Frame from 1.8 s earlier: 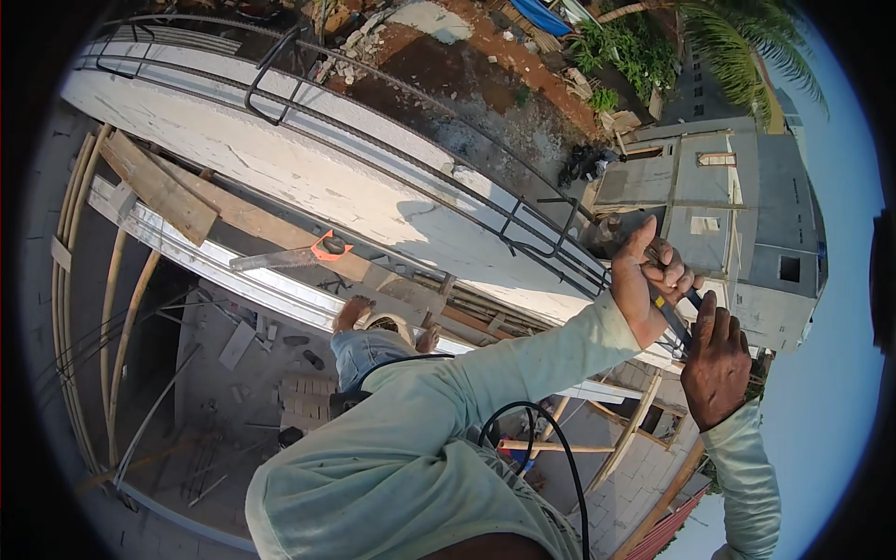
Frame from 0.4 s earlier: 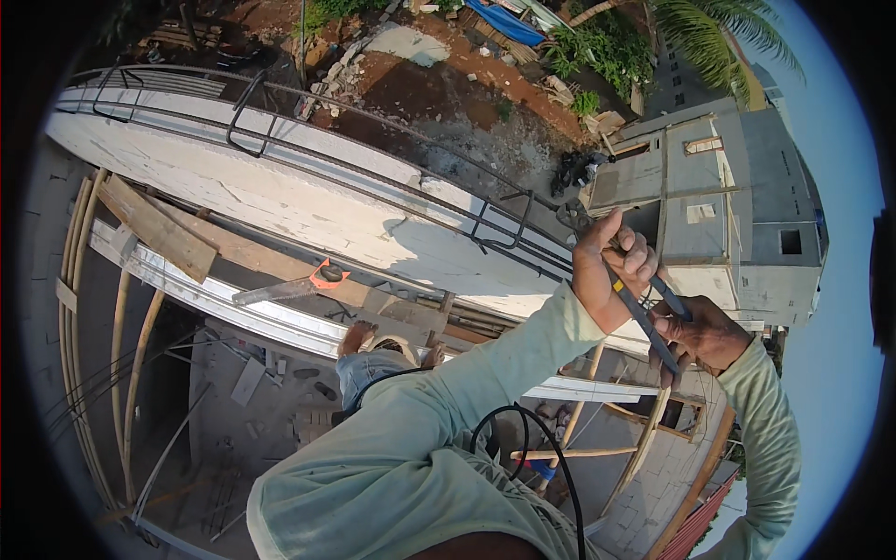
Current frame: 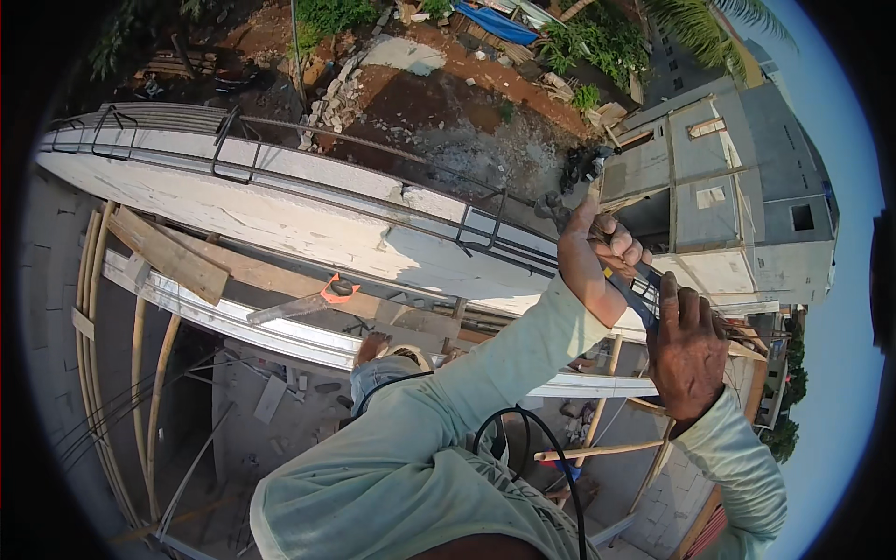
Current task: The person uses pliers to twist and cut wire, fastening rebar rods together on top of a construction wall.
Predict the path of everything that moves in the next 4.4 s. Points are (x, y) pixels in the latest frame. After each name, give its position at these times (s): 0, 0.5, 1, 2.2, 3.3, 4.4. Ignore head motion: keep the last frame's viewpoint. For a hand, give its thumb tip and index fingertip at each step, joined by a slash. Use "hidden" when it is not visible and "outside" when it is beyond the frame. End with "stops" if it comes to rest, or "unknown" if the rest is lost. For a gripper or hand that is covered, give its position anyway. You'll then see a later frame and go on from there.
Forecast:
pincer pliers with blue and yellow handles: (620, 277) (629, 271) (630, 238) (604, 366) (584, 357) (581, 359)
left hand: (581, 194)/(607, 223) (599, 196)/(614, 234) (612, 207)/(644, 234) (600, 347)/(612, 347) (604, 361)/(599, 360) (594, 351)/(588, 356)
right hand: (655, 322)/(672, 276) (665, 298)/(667, 277) (665, 311)/(655, 287) (592, 421)/(575, 403) (565, 401)/(562, 386) (583, 377)/(572, 370)

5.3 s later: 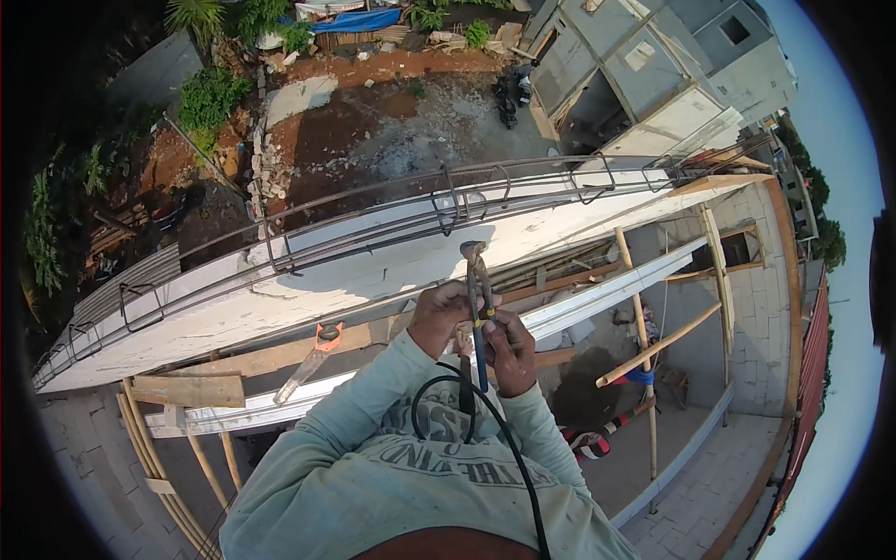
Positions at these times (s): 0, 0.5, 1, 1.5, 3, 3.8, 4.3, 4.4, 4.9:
pincer pliers with blue and yellow handles: (479, 308) (475, 313) (467, 310) (467, 313) (461, 294) (450, 285) (468, 297) (458, 295) (476, 285)
left hand: (477, 298)/(484, 293) (478, 302)/(474, 300) (472, 297)/(471, 294) (477, 299)/(481, 285) (464, 279)/(461, 262) (452, 266)/(455, 247) (475, 281)/(475, 262) (471, 282)/(472, 264) (483, 274)/(477, 259)
right hand: (492, 322)/(487, 313) (481, 328)/(483, 317) (477, 335)/(479, 315) (476, 342)/(478, 324) (503, 362)/(500, 359) (514, 351)/(511, 346) (484, 332)/(486, 323) (478, 333)/(481, 322) (514, 341)/(519, 334)

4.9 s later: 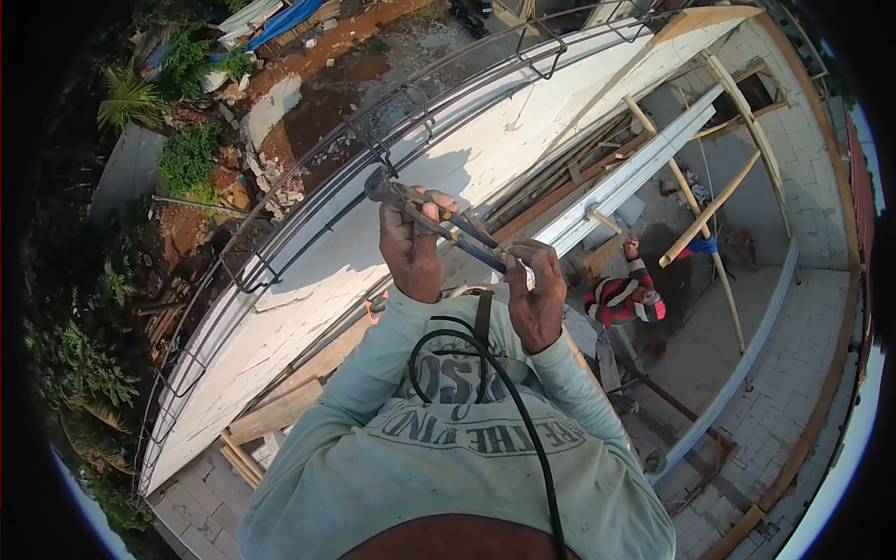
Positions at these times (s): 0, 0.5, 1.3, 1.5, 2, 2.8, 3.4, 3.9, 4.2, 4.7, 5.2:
pincer pliers with blue and yellow handles: (433, 218) (434, 207) (464, 195) (470, 194) (481, 184) (504, 192) (523, 200) (592, 209) (540, 201) (560, 200) (616, 47)
piece of thin tie wire: hidden hidden hidden hidden hidden (487, 173) (502, 182) (489, 163) (507, 175) (538, 172) (478, 170)
left hand: (431, 205)/(424, 190) (426, 188)/(415, 184) (450, 173)/(436, 172) (459, 172)/(447, 172) (459, 161)/(462, 156) (486, 180)/(479, 169) (496, 189)/(490, 183) (479, 184)/(478, 184) (502, 181)/(509, 184) (527, 180)/(522, 178) (471, 192)/(473, 195)
right hand: (511, 258)/(514, 249) (504, 261)/(532, 239) (532, 256)/(542, 240) (545, 248)/(543, 248) (543, 270)/(535, 264) (520, 229)/(522, 228) (524, 237)/(520, 239) (590, 245)/(586, 254) (559, 243)/(556, 244) (560, 231)/(552, 225) (611, 76)/(624, 76)

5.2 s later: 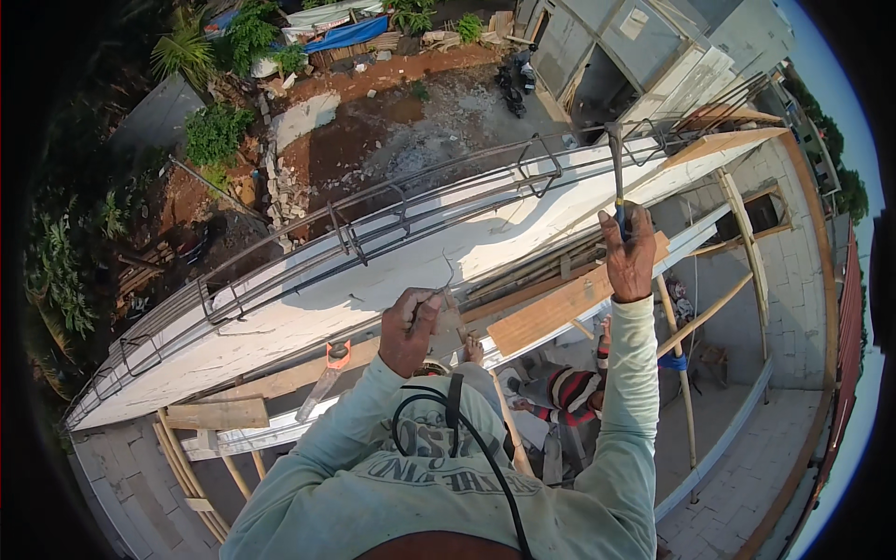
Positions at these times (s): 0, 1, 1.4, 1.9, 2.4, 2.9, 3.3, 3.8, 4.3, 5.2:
pincer pliers with blue and yellow handles: (617, 182) (606, 153) (598, 164) stops
piece of thin tie wire: (448, 277) (406, 276) (407, 272) (418, 296) (396, 250) (368, 250) (356, 240) (363, 243) (365, 249) (368, 253)
left hand: (435, 297)/(437, 299) (393, 302)/(401, 299) (396, 303)/(405, 301) (426, 314)/(423, 303) (348, 261)/(335, 239) (345, 254)/(334, 242) (329, 244)/(329, 231) (340, 242)/(333, 207) (349, 248)/(343, 226) (350, 241)/(344, 231)
right hand: (603, 212)/(617, 212) (590, 179)/(611, 159) (609, 199)/(625, 188) (444, 273)/(434, 277) (425, 262)/(423, 272) (382, 243)/(383, 244) (380, 240)/(379, 235) (378, 243)/(376, 240) (374, 249)/(372, 250) (378, 253)/(380, 248)

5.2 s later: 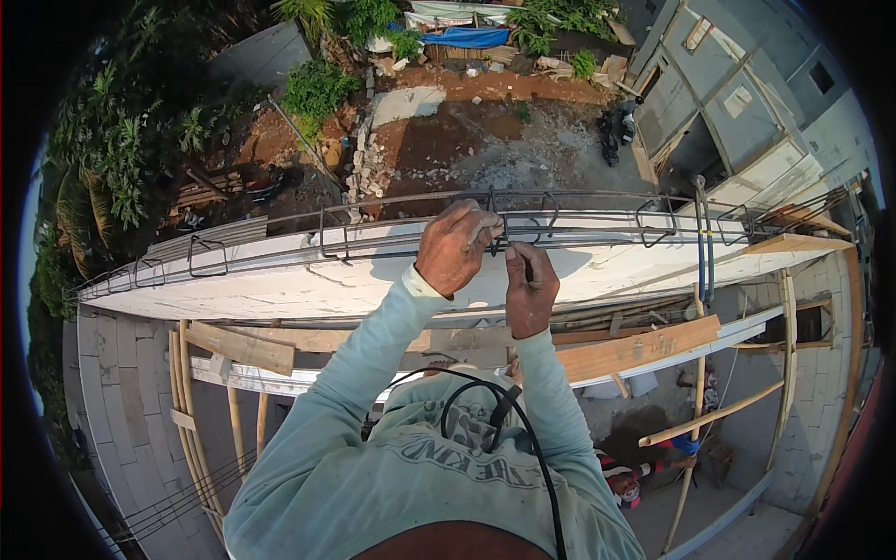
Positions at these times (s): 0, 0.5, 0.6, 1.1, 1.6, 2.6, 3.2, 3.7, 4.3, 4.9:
pincer pliers with blue and yellow handles: (704, 239) (704, 239) (704, 239) (704, 239) (704, 239) (704, 239) (704, 239) (704, 239) (704, 239) (700, 218)
piece of thin tie wire: (503, 244) (504, 238) (500, 237) (493, 234) (504, 237) (518, 248) (521, 242) (523, 229) (519, 253) (537, 263)
left hand: (492, 227)/(492, 216) (489, 240)/(497, 214) (485, 242)/(495, 206) (478, 249)/(472, 195) (494, 246)/(499, 224) (507, 245)/(504, 232) (514, 244)/(509, 230) (512, 244)/(509, 233) (509, 240)/(509, 229) (499, 241)/(500, 233)
right hand: (510, 247)/(511, 244) (506, 246)/(521, 233) (501, 247)/(517, 230) (497, 239)/(505, 230) (511, 236)/(513, 237) (526, 258)/(526, 255) (530, 248)/(529, 243) (533, 216)/(540, 206) (526, 263)/(531, 256) (682, 232)/(707, 229)

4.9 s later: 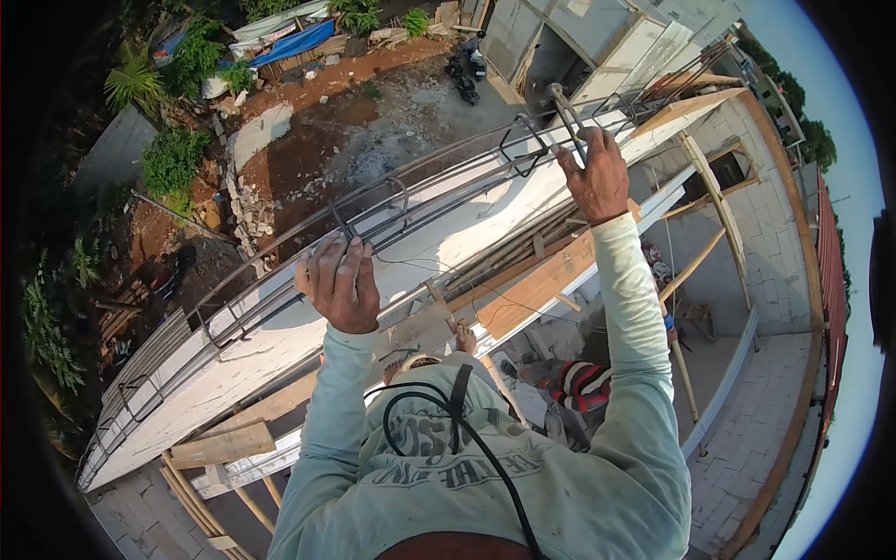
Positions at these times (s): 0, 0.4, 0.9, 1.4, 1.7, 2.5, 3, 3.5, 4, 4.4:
pincer pliers with blue and yellow handles: (571, 123) (580, 123) (503, 188) (456, 205) (456, 205) (483, 180) (470, 229) (463, 263) (471, 267) (430, 261)
left hand: (365, 245)/(361, 238) (362, 238)/(357, 233) (372, 246)/(364, 236) (380, 244)/(370, 236) (378, 242)/(371, 236) (381, 246)/(370, 232) (398, 278)/(377, 268) (408, 222)/(435, 217) (437, 215)/(445, 204) (428, 222)/(435, 211)
right hand: (556, 146)/(583, 131) (592, 161)/(594, 144) (579, 218)/(554, 185) (528, 208)/(497, 182) (555, 204)/(498, 186) (546, 192)/(508, 166) (515, 274)/(509, 270) (520, 304)/(506, 289) (535, 254)/(525, 234) (463, 304)/(476, 253)

